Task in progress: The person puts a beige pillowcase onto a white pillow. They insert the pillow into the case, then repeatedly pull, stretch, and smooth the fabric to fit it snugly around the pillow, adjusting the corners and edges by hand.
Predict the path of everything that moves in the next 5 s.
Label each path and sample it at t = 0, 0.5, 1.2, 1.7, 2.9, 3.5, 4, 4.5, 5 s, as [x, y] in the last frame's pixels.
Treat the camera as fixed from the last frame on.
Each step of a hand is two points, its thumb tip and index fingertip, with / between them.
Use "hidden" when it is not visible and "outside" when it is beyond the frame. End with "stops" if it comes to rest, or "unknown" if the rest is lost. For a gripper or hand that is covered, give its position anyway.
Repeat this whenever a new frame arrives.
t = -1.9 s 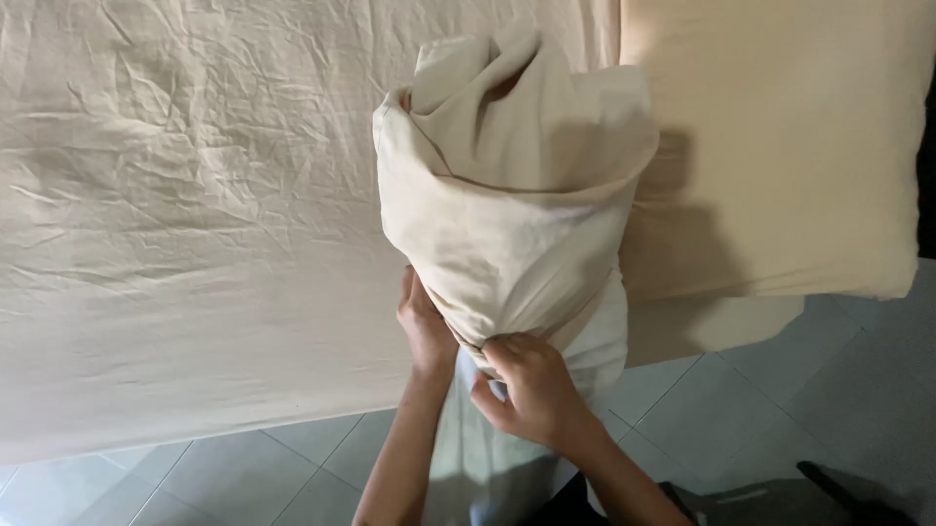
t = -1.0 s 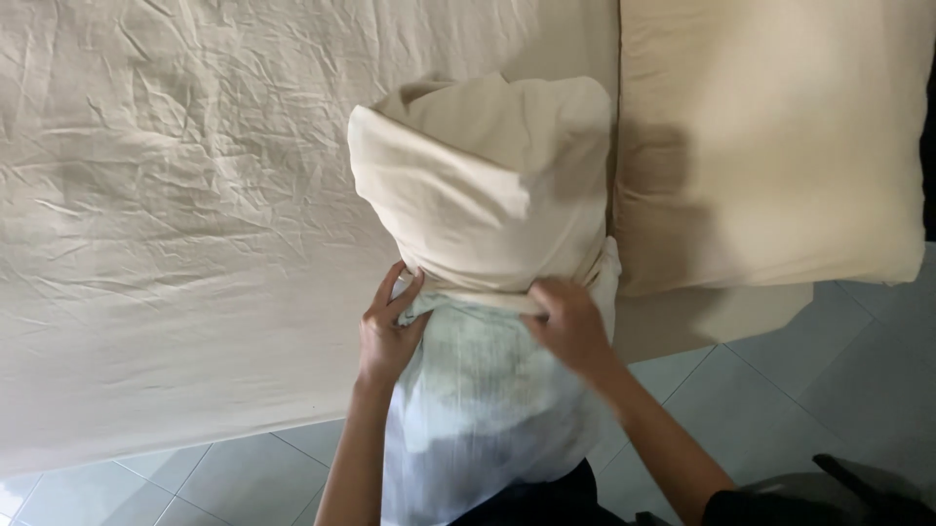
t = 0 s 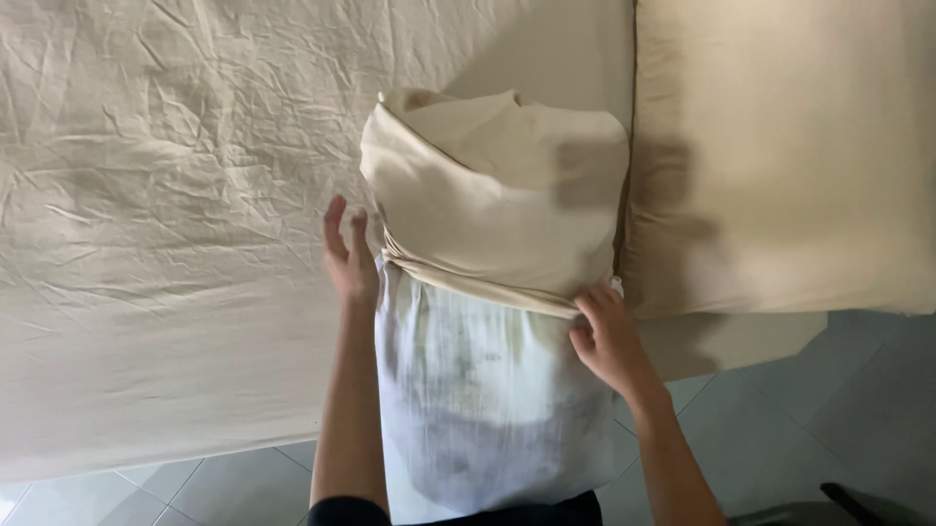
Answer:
beige pillowcase: [497, 202] [539, 195] [494, 196] [502, 215] [454, 146] [463, 201] [488, 182] [505, 180] [501, 190]
white pillow: [494, 358] [494, 375] [486, 361] [477, 377] [491, 348] [485, 365] [493, 361] [514, 370] [505, 384]
left hand: [359, 213]/[341, 199] [457, 213]/[455, 228] [417, 293]/[403, 266] [443, 304]/[422, 265] [476, 273]/[419, 215] [433, 265]/[409, 266] [486, 303]/[453, 283] [542, 309]/[505, 300] [526, 200]/[442, 149]
right hand: [583, 328]/[571, 316] [481, 226]/[483, 208] [538, 311]/[539, 268] [490, 335]/[509, 355] [520, 355]/[502, 366] [495, 357]/[507, 362] [545, 294]/[529, 297] [538, 139]/[548, 92] [531, 181]/[534, 177]

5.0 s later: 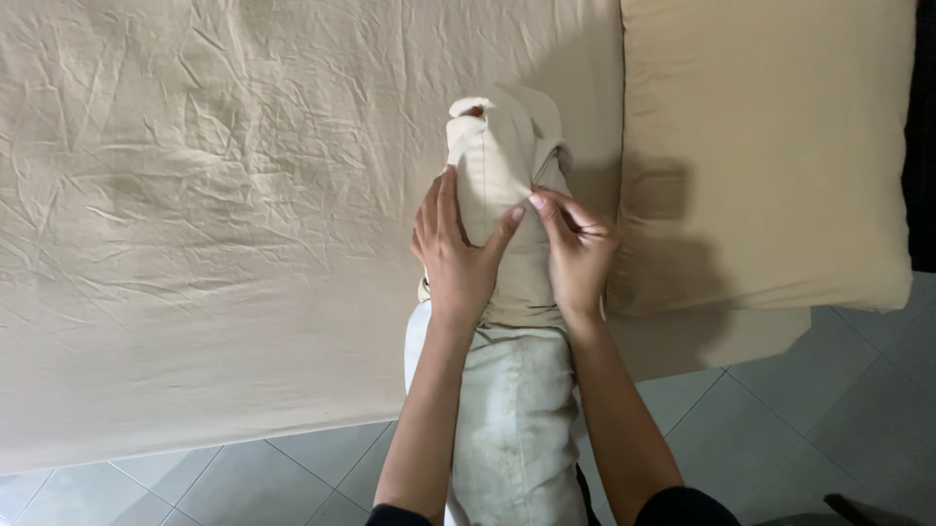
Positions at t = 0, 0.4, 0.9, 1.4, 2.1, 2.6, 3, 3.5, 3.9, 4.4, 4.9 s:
beige pillowcase: [505, 205] [506, 225] [507, 177] [477, 173] [492, 189] [501, 233] [507, 228] [514, 240] [492, 243] [488, 215] [557, 193]
white pillow: [509, 380] [501, 384] [510, 356] [481, 351] [455, 334] [455, 362] [463, 362] [460, 371] [454, 376] [450, 352] [491, 352]
left hand: [526, 212]/[452, 170] [536, 254]/[499, 177] [483, 260]/[446, 225] [469, 272]/[386, 221] [452, 299]/[432, 237] [511, 270]/[475, 218] [504, 273]/[476, 220] [471, 277]/[474, 268] [453, 307]/[456, 296] [445, 262]/[445, 261] [434, 245]/[451, 239]
right hand: [530, 196]/[533, 193] [549, 259]/[551, 254] [601, 260]/[596, 257] [535, 254]/[538, 293] [514, 266]/[520, 258] [558, 277]/[560, 259] [534, 256]/[535, 244] [521, 311]/[519, 300] [546, 305]/[542, 294] [561, 332]/[565, 321] [505, 401]/[534, 413]

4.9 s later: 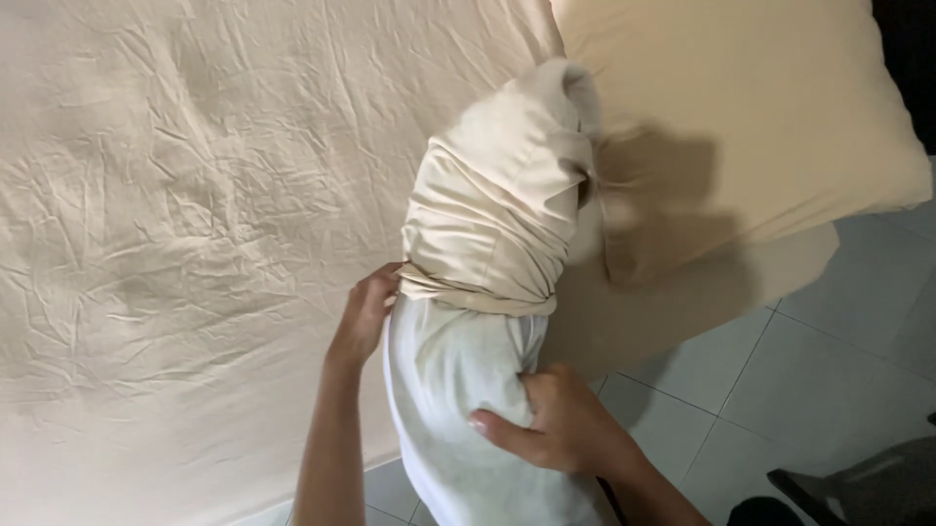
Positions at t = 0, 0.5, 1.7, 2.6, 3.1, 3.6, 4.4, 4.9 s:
beige pillowcase: [497, 197] [513, 190] [529, 214] [566, 237] [584, 222] [576, 235] [591, 226] [600, 255]
white pillow: [468, 373] [483, 366] [511, 382] [533, 387] [536, 378] [535, 390] [549, 380] [545, 392]
left hand: [392, 278]/[415, 265] [504, 265]/[496, 241] [545, 308]/[529, 314] [525, 318]/[527, 290] [523, 285]/[525, 291] [539, 329]/[545, 330] [474, 237]/[472, 235] [507, 309]/[507, 300]
right hand: [480, 425]/[518, 428] [522, 367]/[541, 388] [534, 268]/[558, 233] [582, 335]/[574, 335] [552, 260]/[562, 232] [544, 283]/[519, 246] [534, 262]/[530, 233] [509, 235]/[516, 227]

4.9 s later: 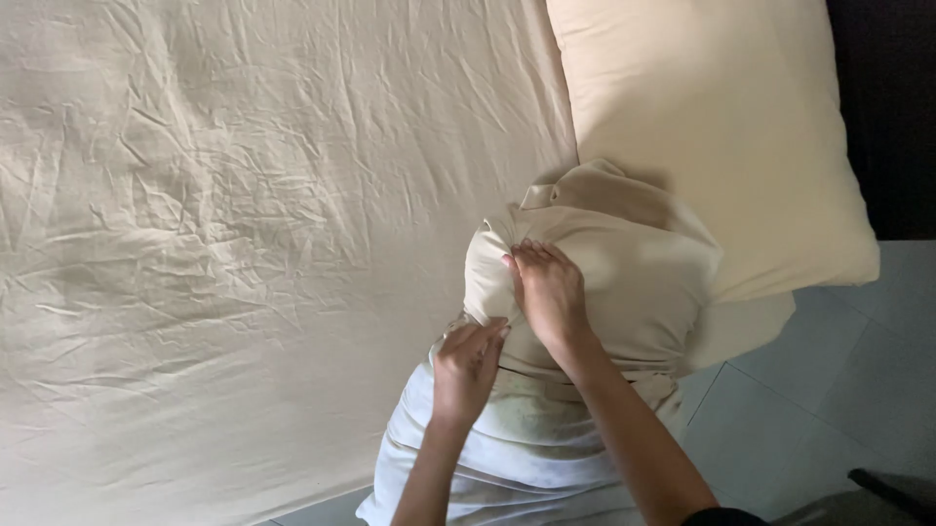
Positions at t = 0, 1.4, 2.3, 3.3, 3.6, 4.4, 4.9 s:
beige pillowcase: [592, 285] [442, 232] [502, 185] [450, 215] [436, 201] [450, 210] [479, 244]
white pillow: [534, 416] [468, 384] [490, 355] [477, 404] [470, 389] [494, 399] [511, 410]
left hand: [504, 332]/[504, 323] [417, 344]/[357, 300] [391, 308]/[375, 280] [436, 308]/[403, 269] [436, 306]/[407, 293] [475, 347]/[436, 330] [465, 368]/[460, 356]
right hand: [505, 260]/[510, 253] [436, 304]/[437, 295] [516, 454]/[542, 456] [476, 328]/[465, 328] [492, 299]/[488, 295] [497, 297]/[499, 291] [526, 352]/[528, 344]

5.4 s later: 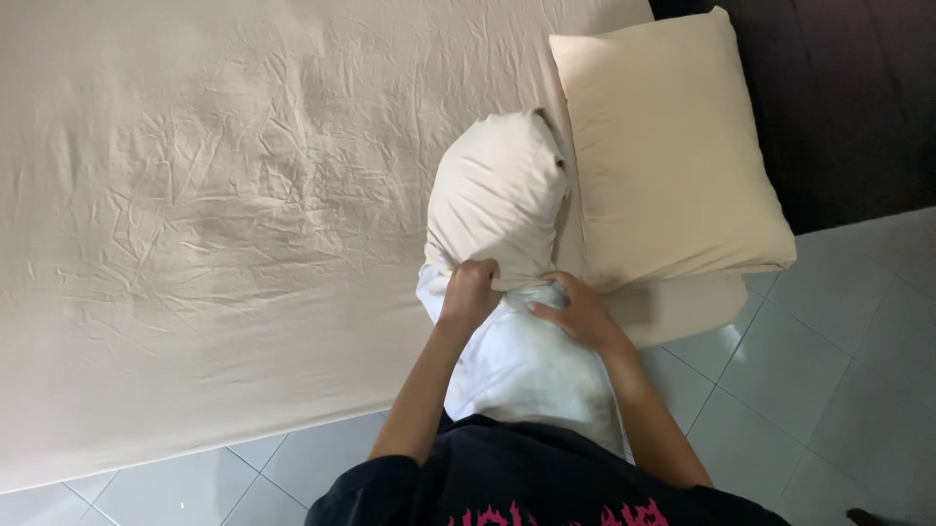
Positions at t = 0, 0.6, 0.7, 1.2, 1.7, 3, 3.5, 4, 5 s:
beige pillowcase: [497, 202] [544, 201] [546, 201] [542, 202] [456, 209] [540, 193] [490, 200] [497, 199] [469, 211]
white pillow: [519, 329] [543, 321] [539, 325] [541, 317] [472, 338] [518, 332] [503, 334] [491, 339] [470, 335]
left hand: [493, 289]/[492, 281] [491, 312]/[481, 291] [479, 308]/[456, 306] [463, 300]/[465, 311] [501, 319]/[486, 330] [525, 278]/[514, 264] [501, 278]/[482, 279] [491, 301]/[474, 278] [486, 331]/[412, 274]
right hand: [528, 307]/[540, 278] [604, 302]/[616, 275] [590, 300]/[606, 266] [477, 261]/[485, 230] [492, 272]/[493, 263] [553, 276]/[569, 267] [537, 271]/[546, 258] [522, 284]/[540, 278] [513, 273]/[528, 272]

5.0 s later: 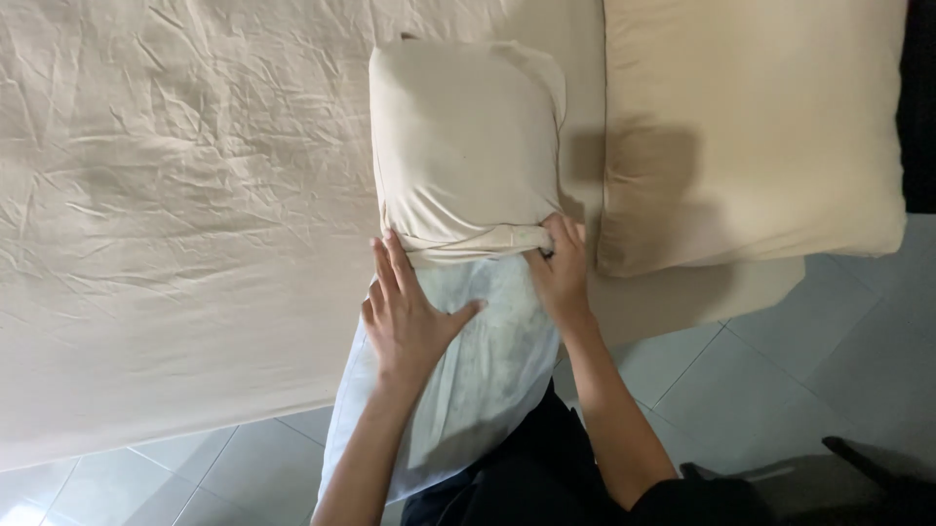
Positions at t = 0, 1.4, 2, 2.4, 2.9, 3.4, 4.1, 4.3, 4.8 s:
beige pillowcase: [468, 149] [453, 100] [426, 106] [468, 96] [450, 143] [493, 149] [496, 148] [510, 148] [515, 158]
white pillow: [461, 314] [476, 304] [459, 299] [484, 265] [493, 326] [481, 314] [510, 311] [517, 321] [515, 336]
left hand: [480, 307]/[388, 236] [407, 271]/[423, 292] [432, 262]/[346, 222] [470, 207]/[477, 188] [486, 293]/[453, 271] [465, 250]/[439, 244] [503, 251]/[480, 245] [490, 279]/[481, 264] [522, 294]/[517, 284]
right hand: [520, 237]/[538, 236] [449, 274]/[479, 297] [459, 211]/[452, 204] [435, 388]/[430, 393] [507, 253]/[502, 246] [479, 275]/[491, 269] [555, 282]/[564, 241] [565, 266]/[568, 272] [535, 299]/[530, 261]

